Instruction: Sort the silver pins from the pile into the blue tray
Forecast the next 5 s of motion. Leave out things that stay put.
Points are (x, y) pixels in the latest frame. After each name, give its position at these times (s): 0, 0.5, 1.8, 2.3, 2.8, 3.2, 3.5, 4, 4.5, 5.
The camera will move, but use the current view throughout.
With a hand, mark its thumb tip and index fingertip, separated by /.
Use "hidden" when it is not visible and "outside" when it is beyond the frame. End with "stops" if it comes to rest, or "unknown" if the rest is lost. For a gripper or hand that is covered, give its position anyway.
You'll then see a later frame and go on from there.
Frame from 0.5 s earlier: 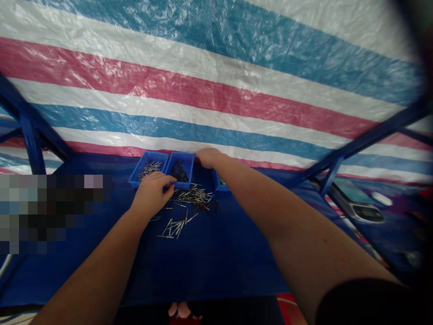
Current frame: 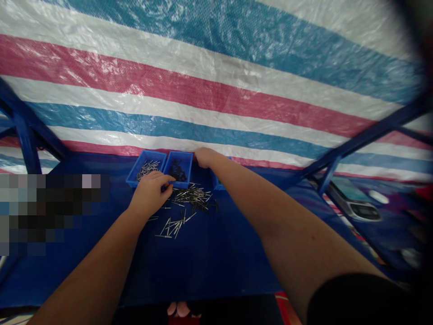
blue tray of silver pins: (147, 168) (147, 168) (147, 168) (147, 168) (147, 168) (149, 169) (150, 168) (158, 167) stops
blue tray of black pins: (178, 168) (178, 168) (178, 168) (177, 166) (179, 167) (178, 167) (178, 167) (184, 168) (188, 169) (188, 169)
blue tray of green pieces: (221, 177) (221, 177) (221, 177) (221, 177) (221, 177) (230, 172) (227, 171) (215, 170) stops
left hand: (170, 185)/(175, 182) (170, 185)/(175, 182) (170, 181)/(176, 179) (171, 177)/(176, 175) (174, 182)/(178, 181) (145, 167)/(145, 163) (150, 170)/(149, 167) (158, 172)/(160, 169) (163, 174)/(164, 171) (166, 174)/(166, 172)

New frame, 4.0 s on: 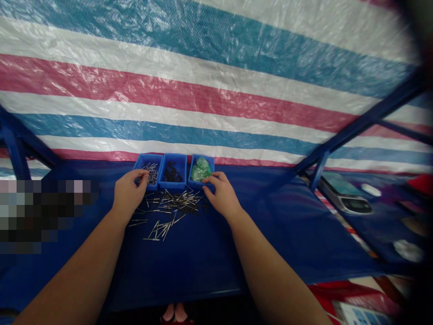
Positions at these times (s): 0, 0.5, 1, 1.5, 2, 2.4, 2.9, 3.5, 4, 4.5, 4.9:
silver pin: hidden hidden hidden hidden hidden hidden hidden (182, 198) (171, 176) hidden hidden
left hand: (146, 175)/(148, 173) (151, 177)/(153, 175) (153, 177)/(153, 175) (169, 171)/(172, 167) (155, 181)/(158, 179) (158, 182)/(161, 180) (176, 202)/(179, 201) (181, 206)/(186, 201) (166, 183)/(166, 185) (164, 181)/(158, 191) (180, 199)/(181, 200)
right hand: (206, 186)/(203, 182) (208, 187)/(204, 183) (210, 186)/(207, 180) (191, 199)/(187, 195) (193, 199)/(190, 196) (193, 198)/(191, 198) (194, 204)/(192, 203) (193, 200)/(190, 201) (195, 194)/(192, 193) (191, 196)/(192, 197) (188, 199)/(187, 198)

